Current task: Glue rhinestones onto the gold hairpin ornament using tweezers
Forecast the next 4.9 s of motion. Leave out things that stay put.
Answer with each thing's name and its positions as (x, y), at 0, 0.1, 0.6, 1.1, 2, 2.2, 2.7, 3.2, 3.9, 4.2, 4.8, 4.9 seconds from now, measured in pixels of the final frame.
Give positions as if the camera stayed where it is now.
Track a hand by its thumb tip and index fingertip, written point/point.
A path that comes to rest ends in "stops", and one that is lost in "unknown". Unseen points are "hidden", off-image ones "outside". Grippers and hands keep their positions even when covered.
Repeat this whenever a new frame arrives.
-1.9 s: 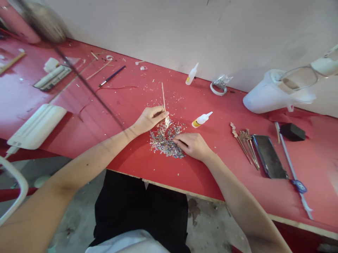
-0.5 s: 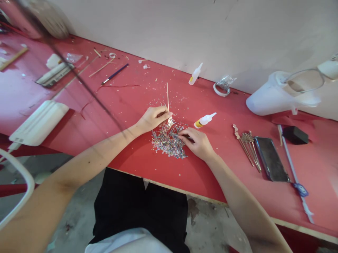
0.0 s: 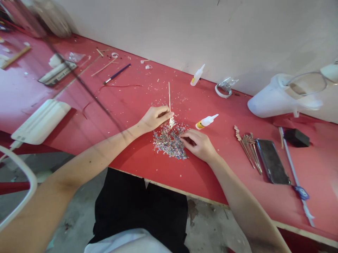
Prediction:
gold hairpin with ornament: (170, 108) (170, 108) (170, 107) (178, 119) (135, 83) (143, 86) (171, 110) (166, 102) stops
metal tweezers: (187, 139) (187, 139) (199, 131) (190, 132) (193, 133) (193, 133) (192, 133) (192, 131) (179, 149) (179, 146) (185, 146) (190, 141)
left hand: (175, 114)/(167, 121) (175, 114)/(167, 122) (175, 113)/(166, 121) (181, 128)/(179, 135) (143, 82)/(145, 87) (148, 85)/(149, 92) (175, 113)/(174, 119) (170, 104)/(170, 111) (167, 103)/(167, 111) (168, 103)/(167, 111) (169, 104)/(168, 111) (170, 105)/(168, 113)
right hand: (182, 140)/(180, 139) (182, 140)/(180, 138) (195, 132)/(193, 131) (189, 135)/(187, 134) (189, 135)/(186, 132) (188, 135)/(185, 131) (188, 135)/(185, 132) (189, 134)/(188, 130) (180, 152)/(174, 150) (179, 149)/(174, 147) (183, 149)/(178, 148) (187, 144)/(184, 140)

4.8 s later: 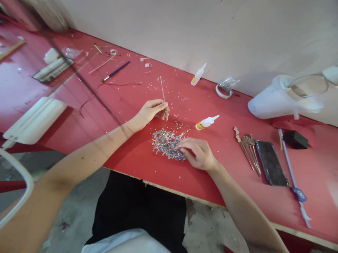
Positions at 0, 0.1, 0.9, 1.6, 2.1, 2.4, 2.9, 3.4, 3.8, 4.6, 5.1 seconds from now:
gold hairpin with ornament: (164, 100) (164, 101) (168, 105) (169, 105) stops
metal tweezers: (184, 148) (190, 142) (181, 158) (191, 137) (188, 141) (188, 141) (189, 140) (189, 139) (190, 139) (197, 134) (191, 136)
left hand: (169, 104)/(167, 111) (170, 105)/(168, 113) (173, 110)/(170, 117) stops
right hand: (183, 151)/(178, 149) (187, 145)/(184, 141) (185, 158)/(183, 159) (194, 131)/(191, 134) (189, 139)/(188, 140) (189, 140)/(187, 141) (190, 135)/(188, 135) (191, 134)/(190, 134) (191, 134)/(190, 135) (200, 129)/(197, 131) (185, 139)/(184, 138)

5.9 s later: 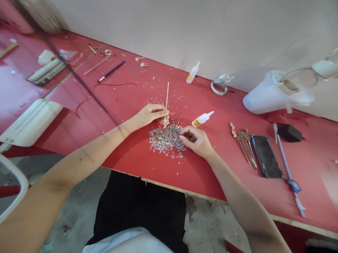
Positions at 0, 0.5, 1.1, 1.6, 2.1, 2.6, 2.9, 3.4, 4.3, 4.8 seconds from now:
metal tweezers: (187, 136) (190, 131) (188, 128) (183, 132) (185, 143) (184, 146) (182, 144) stops
right hand: (180, 138)/(181, 137) (191, 132)/(190, 131) (186, 129)/(186, 130) (182, 133)/(182, 133) (179, 146)/(179, 144) (177, 151)/(178, 152) (176, 147)/(176, 147) stops

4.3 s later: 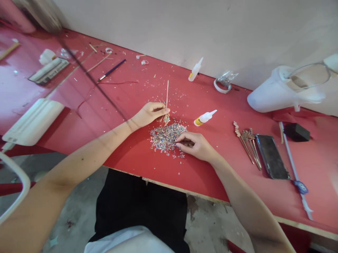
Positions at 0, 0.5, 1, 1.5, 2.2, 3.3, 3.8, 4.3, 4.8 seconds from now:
metal tweezers: (184, 143) (182, 143) (183, 144) (180, 145) (175, 141) (194, 128) (190, 132) (184, 139) (184, 143)
right hand: (177, 145)/(177, 144) (178, 146)/(177, 145) (178, 146)/(176, 146) (176, 146)/(174, 146) (172, 142)/(170, 140) (189, 128)/(187, 128) (184, 134)/(182, 132) (179, 140)/(179, 139) (179, 143)/(178, 142)

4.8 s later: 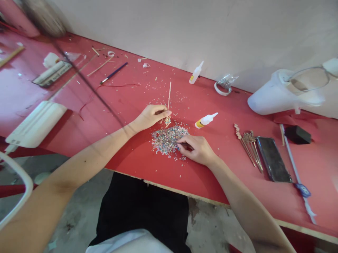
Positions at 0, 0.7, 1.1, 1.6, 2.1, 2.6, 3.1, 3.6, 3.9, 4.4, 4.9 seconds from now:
gold hairpin with ornament: (168, 107) (169, 107) (168, 106) (169, 107) (169, 107) (172, 114) (171, 112) stops
metal tweezers: (185, 145) (175, 137) (187, 128) (191, 133) (191, 136) (195, 136) (193, 137) (193, 141) (191, 144) stops
left hand: (172, 113)/(166, 120) (172, 113)/(166, 120) (172, 113)/(166, 120) (172, 114)/(166, 120) (173, 115)/(165, 121) (175, 121)/(168, 128) (174, 121)/(168, 127) (174, 121)/(165, 128) (173, 119)/(166, 125) stops
right hand: (180, 145)/(179, 144) (180, 139)/(177, 141) (188, 130)/(187, 132) (185, 135)/(186, 137) (186, 137)/(189, 138) (190, 136)/(191, 138) (187, 138)/(188, 139) (187, 143)/(187, 144) (186, 145)/(185, 146) stops

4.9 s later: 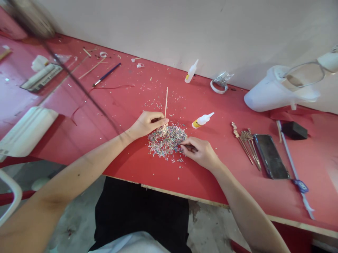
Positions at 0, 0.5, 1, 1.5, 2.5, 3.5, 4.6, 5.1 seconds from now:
gold hairpin with ornament: (166, 112) (165, 110) (162, 109) (161, 110) (161, 112) (160, 143) (148, 138) (147, 141)
metal tweezers: (187, 146) (185, 147) (183, 149) (180, 174) (185, 138) (191, 140) (198, 134) (195, 136)
left hand: (169, 121)/(163, 127) (168, 119)/(160, 126) (168, 118)/(163, 124) (168, 119)/(164, 125) (170, 122)/(166, 127) (176, 142)/(175, 135) (164, 139)/(170, 130) (166, 137)/(168, 128)
right hand: (183, 147)/(182, 148) (180, 148)/(179, 147) (178, 151)/(175, 149) (185, 174)/(180, 174) (190, 140)/(188, 141) (186, 141)/(183, 138) (193, 135)/(191, 133) (190, 136)/(187, 136)

